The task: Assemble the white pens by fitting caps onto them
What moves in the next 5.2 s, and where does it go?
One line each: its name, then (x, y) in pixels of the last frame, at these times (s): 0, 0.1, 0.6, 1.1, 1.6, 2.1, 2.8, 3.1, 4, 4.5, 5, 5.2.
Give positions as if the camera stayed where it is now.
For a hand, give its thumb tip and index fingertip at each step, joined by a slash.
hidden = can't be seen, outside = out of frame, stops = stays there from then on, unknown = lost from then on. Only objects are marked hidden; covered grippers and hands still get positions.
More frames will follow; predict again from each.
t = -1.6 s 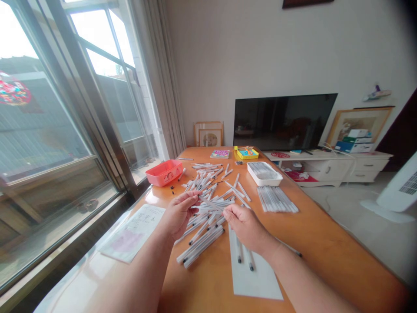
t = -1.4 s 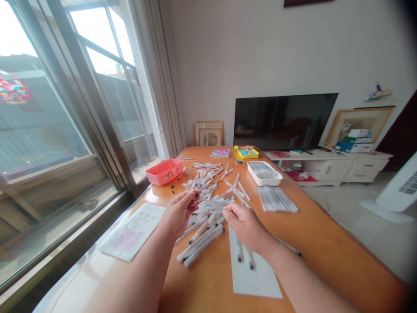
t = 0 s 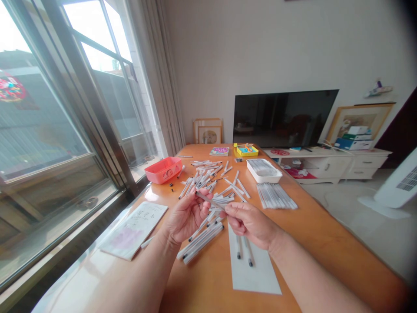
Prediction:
white pen: (214, 203) (218, 206) (212, 198) (212, 197) (213, 195) (214, 203) (212, 209) (211, 209) (212, 209) (212, 207) stops
small black cap: (173, 190) (173, 190) (173, 190) (173, 190) (173, 190) (173, 190) (173, 190) (173, 190) (173, 190) (173, 190) (180, 183) (183, 179)
left hand: (197, 191)/(205, 191) (197, 191)/(204, 191) (190, 188)/(198, 188) (189, 187)/(199, 184) (190, 186)/(200, 184) (202, 194)/(205, 192) (193, 208)/(194, 210) (188, 202)/(191, 202) (168, 195)/(168, 194) unknown
right hand: (228, 206)/(225, 218) (230, 203)/(225, 215) (229, 204)/(227, 206) (231, 199)/(229, 211) (232, 198)/(230, 211) (224, 209)/(222, 211) (225, 210)/(225, 215) (225, 210)/(223, 213) (226, 210)/(224, 212) (226, 208)/(223, 211) stops

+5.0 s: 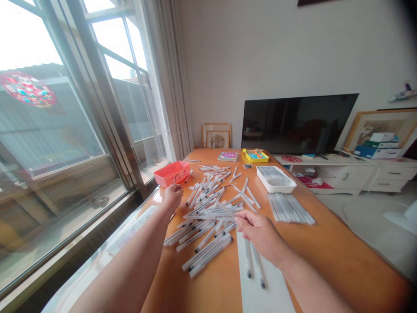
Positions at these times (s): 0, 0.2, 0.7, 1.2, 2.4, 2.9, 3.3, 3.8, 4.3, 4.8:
white pen: (222, 215) (223, 215) (224, 215) (223, 216) (223, 215) (223, 215) (224, 213) (225, 216) (232, 218) (233, 214)
small black cap: (188, 189) (192, 186) (210, 199) (211, 203) hidden hidden hidden hidden hidden hidden
right hand: (237, 218)/(233, 220) (238, 218)/(234, 221) (239, 219)/(235, 222) (237, 221)/(234, 224) (237, 221)/(233, 223) (238, 221)/(233, 221) (237, 217)/(238, 232) (235, 222)/(239, 225) (244, 209)/(236, 223) (242, 214)/(240, 218)

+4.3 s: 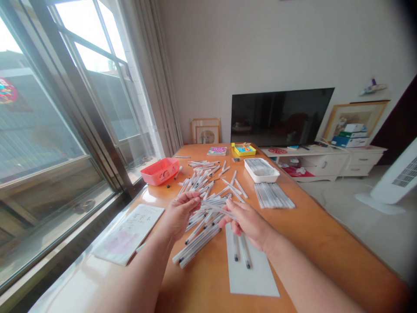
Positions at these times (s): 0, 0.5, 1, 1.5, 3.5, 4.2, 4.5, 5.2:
white pen: (218, 209) (219, 205) (230, 198) (233, 195) (284, 194) stops
left hand: (201, 200)/(199, 196) (194, 197)/(192, 193) (195, 195)/(194, 191) (191, 193)/(193, 189) (193, 192)/(193, 191) (190, 191)/(191, 190) stops
right hand: (228, 199)/(222, 213) (227, 204)/(226, 208) (229, 198)/(228, 215) (231, 197)/(229, 213) (287, 200)/(288, 202) (285, 203)/(284, 203) (285, 201)/(283, 202) (290, 199)/(288, 198)

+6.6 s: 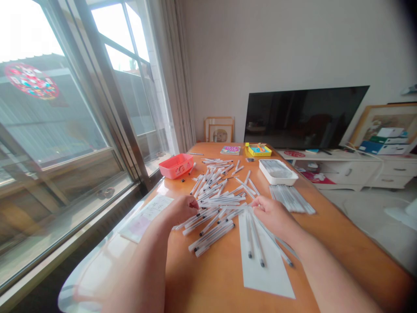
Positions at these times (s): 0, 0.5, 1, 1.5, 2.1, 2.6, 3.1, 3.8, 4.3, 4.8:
left hand: (196, 213)/(198, 212) (197, 215)/(198, 214) (225, 222)/(230, 223) (228, 213)/(230, 214) (192, 187)/(191, 186) (192, 186)/(191, 187) (192, 184)/(192, 187) stops
right hand: (256, 209)/(253, 210) (259, 206)/(257, 207) (261, 203)/(259, 204) (255, 206)/(252, 207) (263, 190)/(261, 191) (238, 181)/(237, 181) (226, 180)/(226, 176) (229, 183)/(227, 178) stops

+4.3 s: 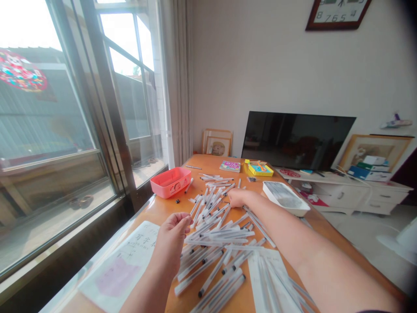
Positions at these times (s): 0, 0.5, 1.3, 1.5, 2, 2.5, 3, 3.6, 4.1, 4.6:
thin pen refill: hidden (227, 200) (229, 185) (229, 193) (272, 233) (263, 245) (263, 249) (281, 257) (285, 264) (289, 283)
left hand: (191, 217)/(190, 219) (192, 216)/(190, 219) (190, 214)/(189, 215) (193, 214)/(193, 217) (229, 243)/(227, 241) (233, 246)/(234, 244) (229, 241)/(227, 239) (251, 280)/(259, 284) (253, 266)/(256, 262) (247, 246)/(247, 244)
right hand: (235, 208)/(234, 205) (236, 207)/(231, 203) (234, 193)/(227, 184) (239, 199)/(231, 197) (271, 235)/(262, 235) (268, 252)/(259, 244) (264, 255)/(257, 251) (277, 257)/(270, 251) (278, 259)/(270, 253) (273, 270)/(262, 255)

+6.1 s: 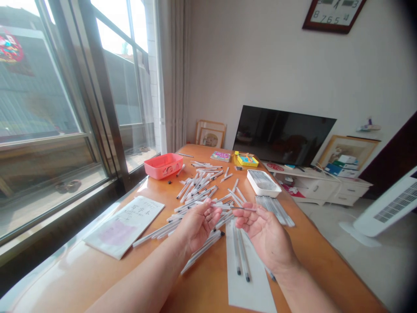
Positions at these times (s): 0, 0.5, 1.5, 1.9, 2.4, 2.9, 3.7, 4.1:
thin pen refill: (241, 209) (232, 213) hidden hidden hidden hidden hidden hidden
small black pen tip: hidden hidden (222, 234) (232, 218) (235, 213) stops
left hand: (211, 200)/(212, 204) (218, 205)/(218, 207) (208, 201)/(209, 201) (209, 199)/(210, 201) (213, 201)/(214, 202) (215, 203)/(215, 203) stops
right hand: (259, 208)/(246, 207) (239, 217)/(238, 216) (227, 235)/(222, 235) (234, 220)/(234, 219) (239, 215)/(240, 215) stops

